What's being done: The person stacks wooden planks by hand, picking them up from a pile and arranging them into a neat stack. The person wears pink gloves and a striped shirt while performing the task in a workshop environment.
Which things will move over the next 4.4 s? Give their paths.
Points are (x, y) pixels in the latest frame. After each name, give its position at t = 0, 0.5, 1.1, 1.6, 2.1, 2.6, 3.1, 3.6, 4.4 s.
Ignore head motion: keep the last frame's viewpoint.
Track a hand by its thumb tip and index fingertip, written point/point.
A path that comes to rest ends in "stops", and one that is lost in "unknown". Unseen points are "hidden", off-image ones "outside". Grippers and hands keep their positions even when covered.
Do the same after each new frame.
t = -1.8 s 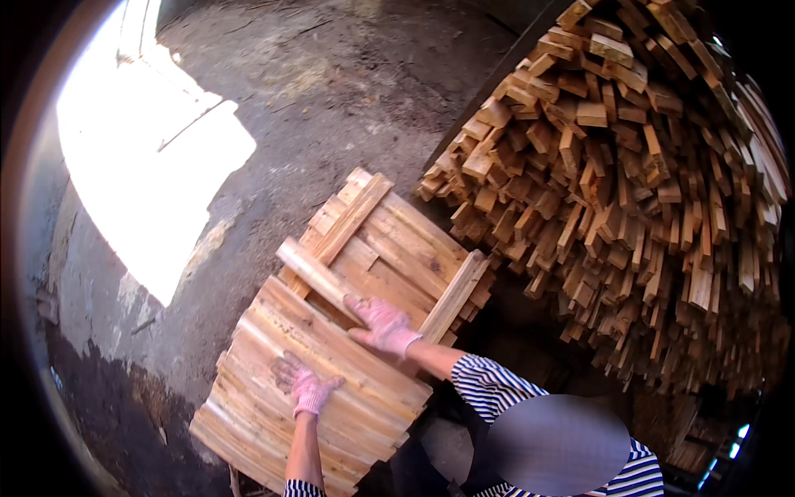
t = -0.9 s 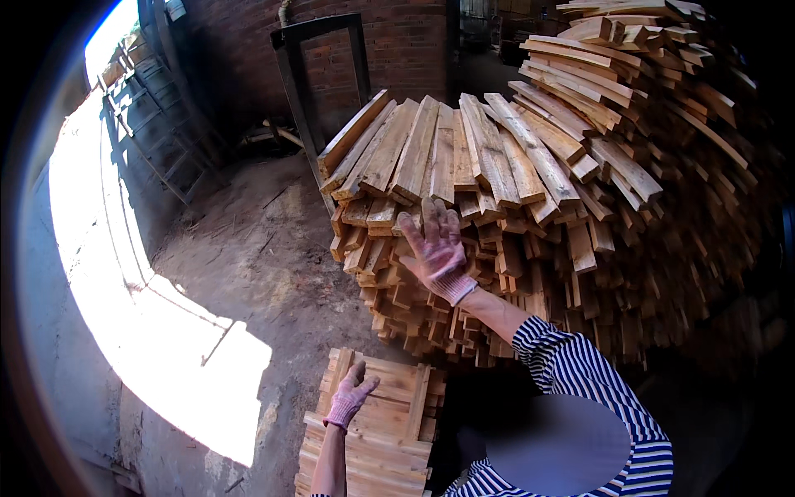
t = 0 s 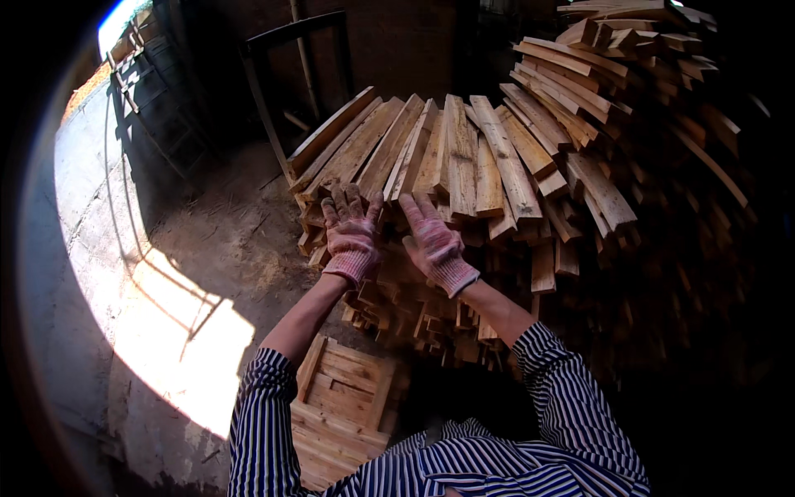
bundle of wooden planks: (404, 149) (405, 141) (389, 215) (363, 262) (263, 392) (294, 447) (335, 438) (335, 423) (325, 410)
left hand: (392, 237)/(383, 190) (392, 187)/(392, 159) (357, 334)/(335, 282) (345, 298)/(349, 286) (286, 446)/(276, 422) (311, 469)/(309, 460) (316, 446)/(324, 439) (318, 418)/(327, 418) (318, 417)/(331, 417)
right hand: (420, 233)/(416, 193) (406, 181)/(397, 150) (396, 280)/(414, 241) (366, 307)/(367, 298) (312, 459)/(307, 421) (323, 471)/(317, 442) (342, 412)/(336, 391) (335, 427)/(333, 406) (338, 410)/(333, 393)

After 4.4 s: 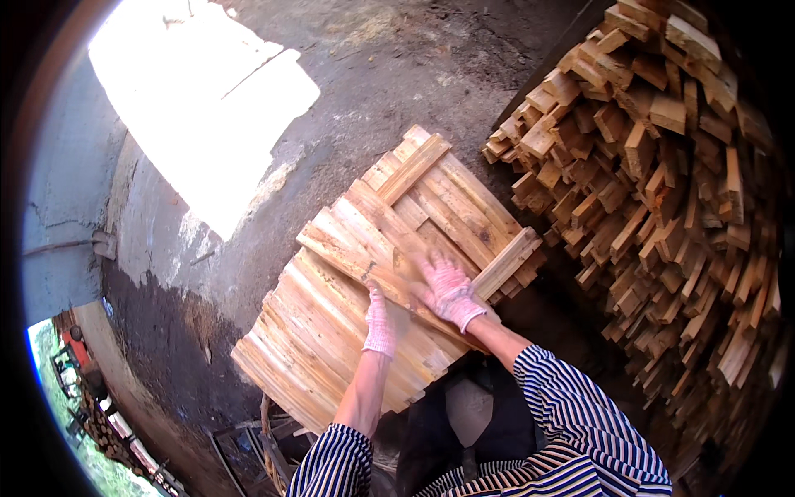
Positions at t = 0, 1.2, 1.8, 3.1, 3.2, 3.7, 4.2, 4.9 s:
bundle of wooden planks: (388, 267) (430, 246) stops
bundle of wooden planks: hidden hidden hidden (306, 373) (321, 400) (353, 330) (386, 305) (388, 307)
right hand: (416, 284)/(418, 250) (730, 258)/(730, 187) unknown

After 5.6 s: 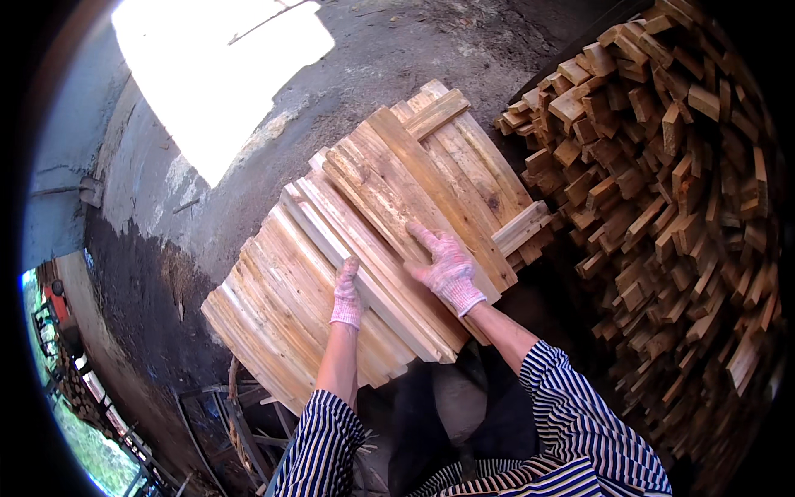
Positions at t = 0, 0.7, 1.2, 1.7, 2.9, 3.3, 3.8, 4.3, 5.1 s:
bundle of wooden planks: (379, 261) (377, 264) (416, 237) (440, 218) (508, 169) (508, 169) (508, 169) hidden hidden
left hand: (352, 260)/(357, 254) (360, 252)/(369, 247) (376, 226)/(390, 230) (402, 212)/(416, 220) (455, 221)/(428, 178) unknown
right hand: (410, 264)/(412, 222) (395, 269)/(403, 234) (419, 263)/(433, 214) (479, 202)/(477, 164) (504, 178)/(507, 155) (638, 264)/(652, 221) unknown

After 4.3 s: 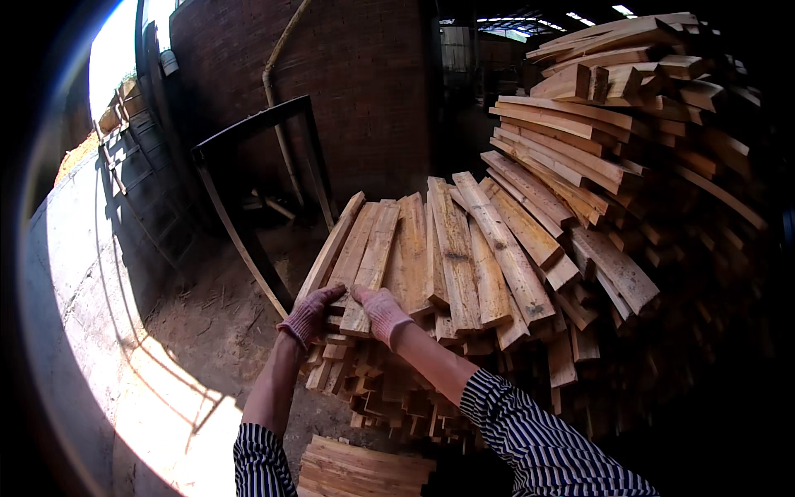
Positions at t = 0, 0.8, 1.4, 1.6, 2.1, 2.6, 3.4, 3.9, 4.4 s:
bundle of wooden planks: (363, 261) (301, 467) outside outside outside outside outside outside outside
left hand: (336, 291)/(339, 297) outside/(302, 479) outside outside outside outside outside outside outside
right hand: (344, 305)/(354, 303) outside outside outside outside/(353, 490) (361, 473)/(347, 460) outside outside outside

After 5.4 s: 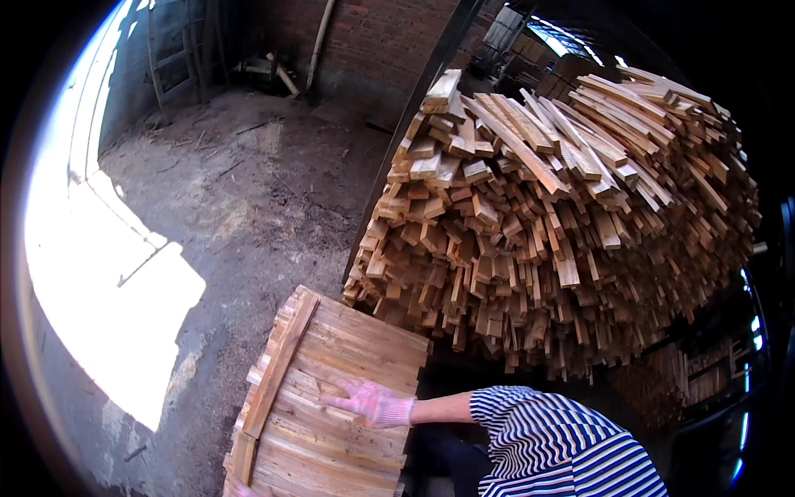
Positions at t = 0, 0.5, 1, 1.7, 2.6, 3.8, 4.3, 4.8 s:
bundle of wooden planks: (515, 143) (522, 138) (489, 143) (501, 148) (500, 159) (340, 474) (372, 459) (381, 442)
left hand: (268, 494)/(230, 476) (404, 406)/(378, 387) (452, 106)/(437, 86) (515, 148)/(481, 148) (492, 176)/(479, 185) (327, 467)/(324, 450) outside outside
right hand: (361, 406)/(321, 388) (532, 191)/(537, 166) (536, 169)/(526, 170) (509, 180)/(491, 177) (523, 225)/(503, 218) (362, 471)/(332, 442) (406, 374)/(384, 371) (397, 397)/(387, 398)

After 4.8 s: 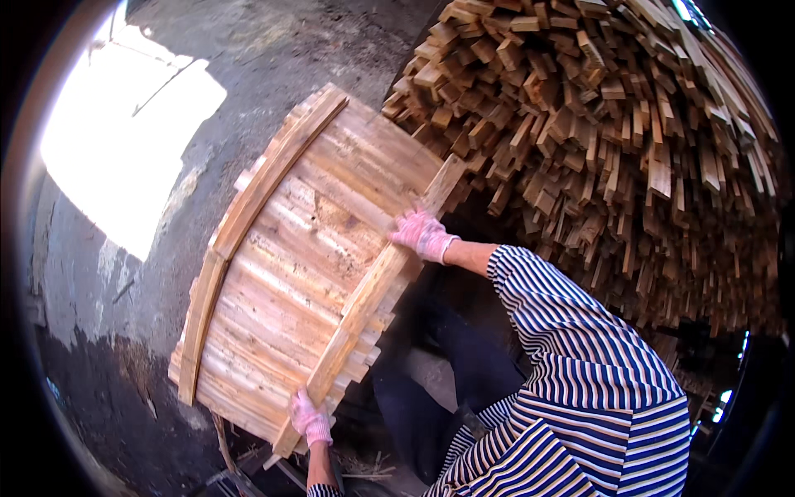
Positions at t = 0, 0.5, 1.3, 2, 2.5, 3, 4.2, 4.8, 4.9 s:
bundle of wooden planks: (370, 292) (405, 241) (525, 209) stops
bundle of wooden planks: (677, 35) (677, 35) (677, 35) (676, 30) (667, 32) (667, 55) (199, 109) (210, 246) (199, 274)
left hand: (322, 404)/(302, 389) (316, 400)/(296, 387) (634, 47)/(610, 21) (646, 2)/outside (665, 24)/(629, 8) (633, 12)/(624, 23) (234, 293)/(209, 223) (281, 313)/(253, 285) (254, 341)/(242, 316)
right hand: (407, 240)/(395, 239) (398, 245)/(384, 244) (689, 109)/(694, 71) (681, 31)/(705, 42) (658, 47)/(662, 70) (697, 92)/(677, 82) (366, 267)/(336, 138) (307, 276)/(263, 228) (290, 299)/(247, 239)

